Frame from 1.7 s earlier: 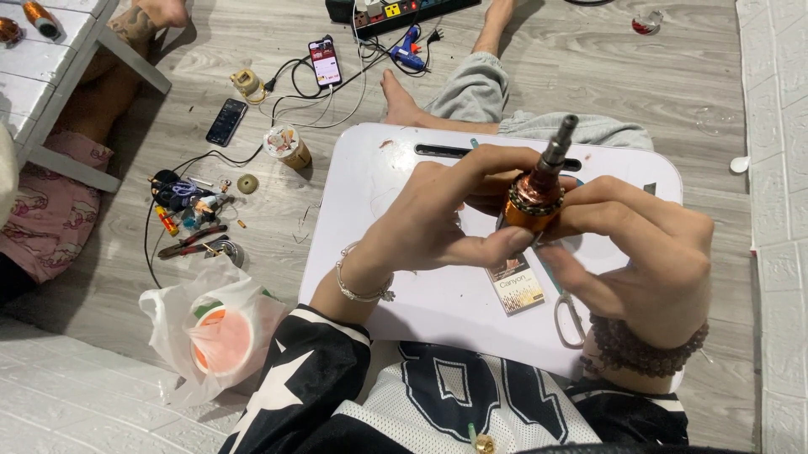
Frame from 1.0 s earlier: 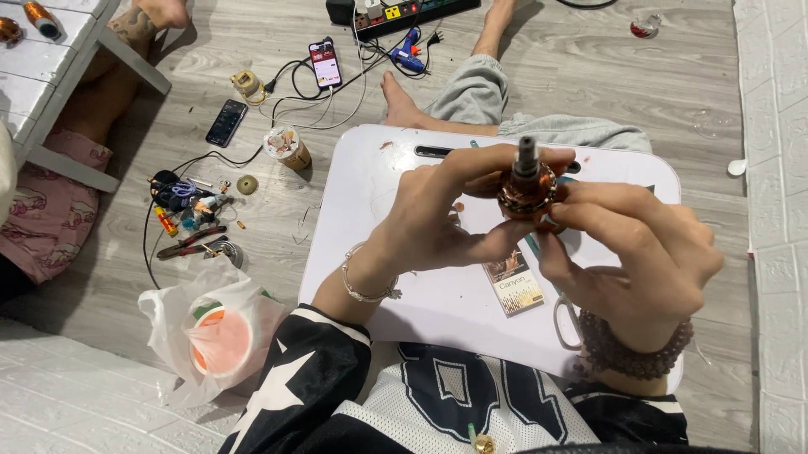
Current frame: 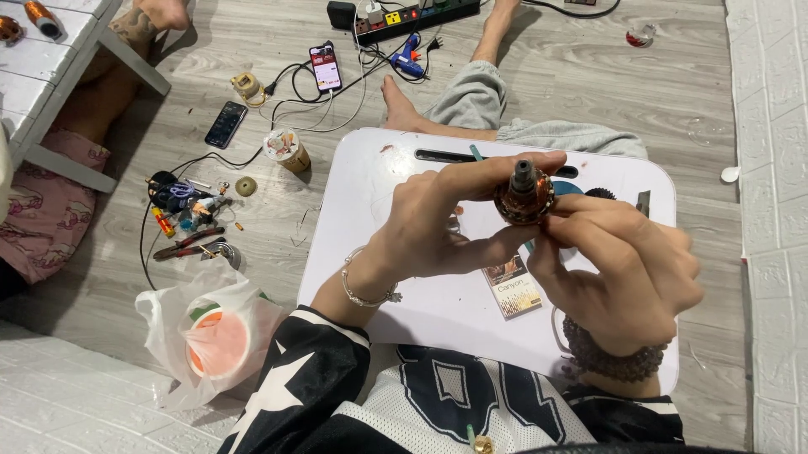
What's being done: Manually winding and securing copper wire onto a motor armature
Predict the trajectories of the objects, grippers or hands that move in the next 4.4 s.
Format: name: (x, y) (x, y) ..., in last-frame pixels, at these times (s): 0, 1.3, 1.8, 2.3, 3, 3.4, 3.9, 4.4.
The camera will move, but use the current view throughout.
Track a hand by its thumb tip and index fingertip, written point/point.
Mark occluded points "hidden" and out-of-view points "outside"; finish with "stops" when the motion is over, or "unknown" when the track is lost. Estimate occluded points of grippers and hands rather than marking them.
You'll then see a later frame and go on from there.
copper-wound motor armature: (525, 199) (520, 203) (518, 207) (520, 209) (525, 214) (532, 215) (521, 203) (526, 206)
left hand: (531, 237)/(521, 168) (532, 238)/(507, 173) (527, 242)/(501, 184) (530, 236)/(515, 189) (525, 246)/(527, 199) (530, 250)/(537, 189) (516, 238)/(511, 164) (519, 247)/(521, 165)
right hand: (539, 220)/(559, 219) (531, 232)/(552, 220) (532, 237)/(555, 214) (534, 230)/(555, 214) (550, 245)/(556, 223) (567, 229)/(579, 218) (523, 243)/(544, 234) (514, 228)/(548, 230)

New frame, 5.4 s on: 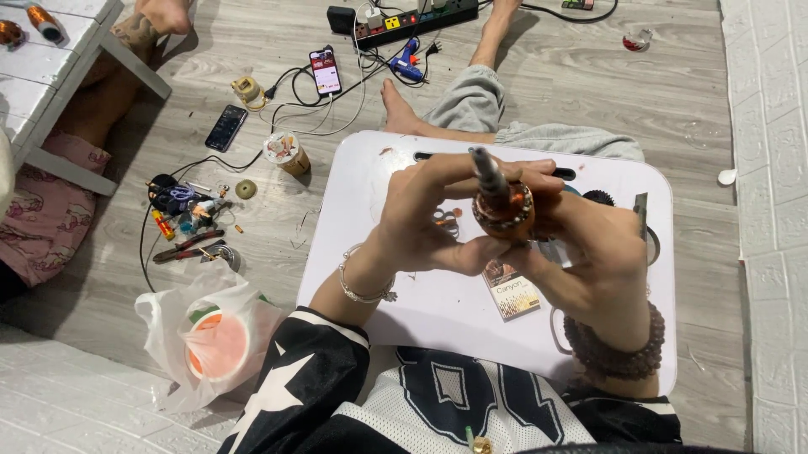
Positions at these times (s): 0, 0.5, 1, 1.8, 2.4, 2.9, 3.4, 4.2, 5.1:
copper-wound motor armature: (508, 213) (512, 203) (512, 211) (520, 208) (538, 204) (534, 203) (527, 207) (509, 208) (513, 214)
left hand: (516, 252)/(503, 171) (513, 233)/(510, 159) (510, 247)/(517, 170) (520, 243)/(534, 173) (524, 235)/(545, 147) (523, 240)/(533, 153) (520, 242)/(526, 159) (511, 240)/(492, 173) (513, 248)/(514, 190)
right hand: (500, 258)/(512, 211) (533, 240)/(579, 194) (514, 251)/(546, 220) (539, 237)/(551, 236) (553, 226)/(572, 220) (548, 227)/(567, 225) (541, 231)/(567, 217) (508, 240)/(530, 184) (513, 248)/(528, 238)

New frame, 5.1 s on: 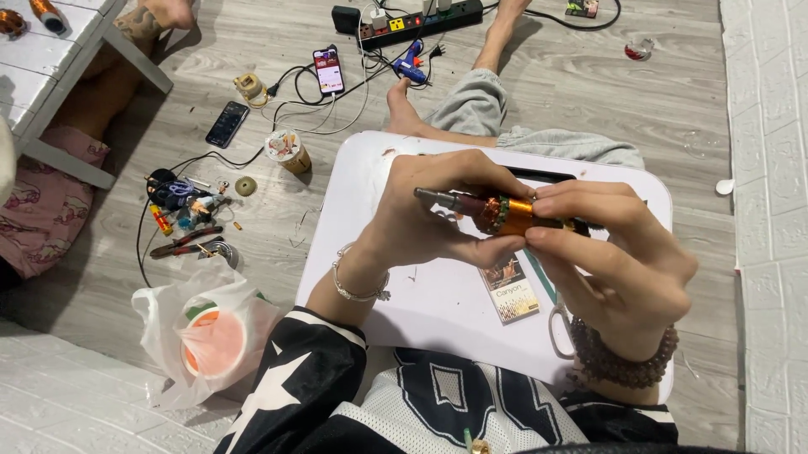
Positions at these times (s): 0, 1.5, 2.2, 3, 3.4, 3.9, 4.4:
copper-wound motor armature: (519, 217) (538, 222) (532, 203) (542, 202) (544, 200) (548, 205) (546, 213)
left hand: (518, 251)/(521, 193) (531, 256)/(541, 210) (531, 243)/(527, 198) (535, 242)/(533, 213) (538, 240)/(538, 219) (536, 241)/(539, 212) (534, 246)/(539, 213)
right hand: (518, 251)/(533, 241) (543, 240)/(549, 241) (541, 230)/(555, 233) (561, 236)/(577, 224) (562, 235)/(579, 225) (561, 238)/(577, 222) (549, 245)/(571, 238)

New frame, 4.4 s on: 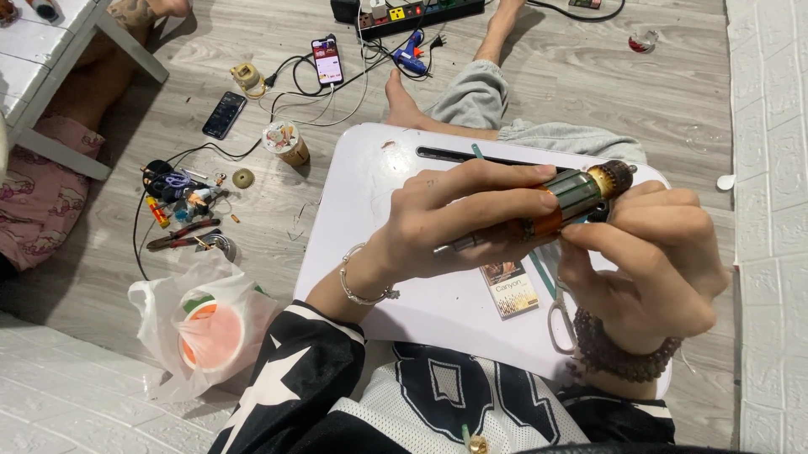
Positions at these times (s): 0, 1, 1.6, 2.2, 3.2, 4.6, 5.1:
copper-wound motor armature: (550, 207) (540, 220) (534, 229) (531, 219) (550, 210) (524, 217) (522, 218)
left hand: (538, 241)/(545, 207) (534, 249)/(541, 209) (535, 260)/(544, 209) (539, 247)/(540, 193) (551, 252)/(556, 189) (515, 243)/(524, 190) (520, 237)/(523, 195)
right hand: (553, 240)/(576, 233) (553, 241)/(592, 215) (548, 252)/(576, 215) (546, 250)/(575, 213) (542, 226)/(577, 204) (511, 229)/(550, 194) (521, 235)/(546, 192)

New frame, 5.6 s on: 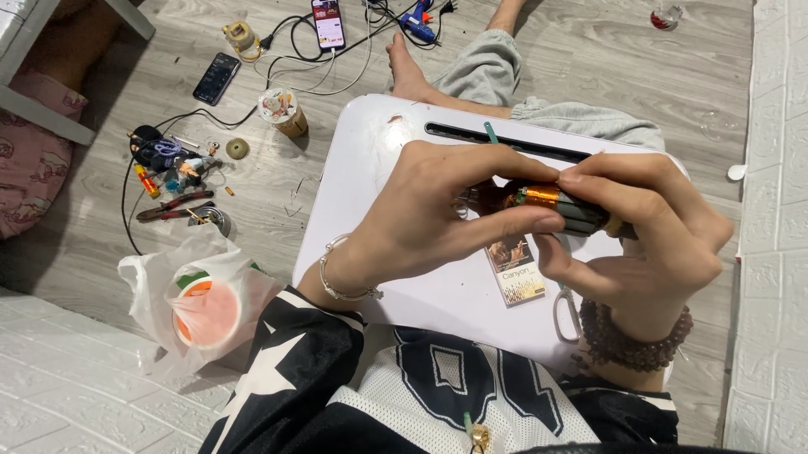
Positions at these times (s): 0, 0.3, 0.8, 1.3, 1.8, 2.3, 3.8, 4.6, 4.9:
copper-wound motor armature: (545, 206) (544, 210) (546, 220) (556, 232) (554, 233) (546, 241) (538, 235) (538, 186) (538, 183)
left hand: (550, 230)/(555, 182) (529, 243)/(558, 180) (533, 251)/(558, 187) (541, 264)/(561, 206) (541, 275)/(565, 220) (530, 278)/(551, 232) (519, 264)/(550, 214) (530, 212)/(542, 174) (530, 204)/(537, 170)
right hand: (527, 221)/(571, 175) (536, 234)/(578, 182) (532, 240)/(583, 195) (555, 251)/(585, 244) (550, 259)/(586, 249) (538, 263)/(565, 252) (527, 265)/(547, 255) (531, 222)/(541, 224) (532, 202)/(532, 222)

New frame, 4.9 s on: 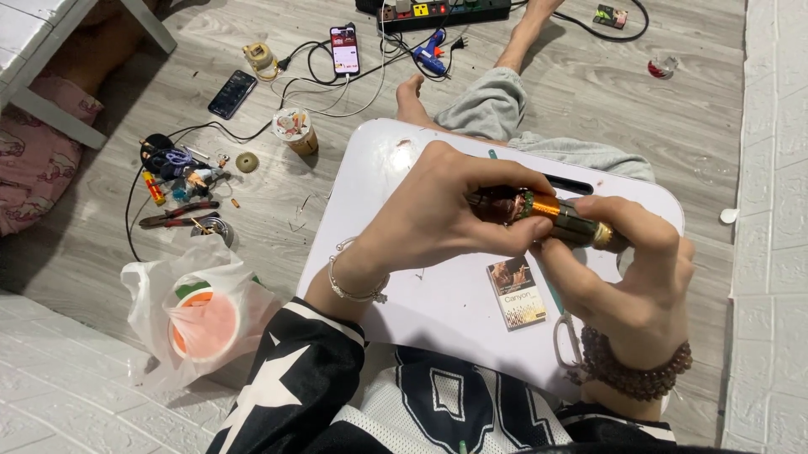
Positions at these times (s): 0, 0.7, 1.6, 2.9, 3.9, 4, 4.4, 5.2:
copper-wound motor armature: (547, 214) (550, 209) (558, 238) (563, 233) (565, 246) (564, 248) (564, 251) (568, 261)
left hand: (540, 234)/(547, 202) (542, 230)/(555, 192) (555, 273)/(562, 219) (574, 254)/(569, 223) (565, 278)/(569, 230) (563, 277)/(571, 231) (564, 282)/(570, 234) (562, 299)/(582, 226)
right hand: (539, 231)/(540, 251) (538, 225)/(552, 249) (538, 252)/(568, 230) (563, 237)/(589, 215) (549, 272)/(582, 256) (549, 269)/(582, 258) (548, 258)/(600, 240) (552, 265)/(600, 261)

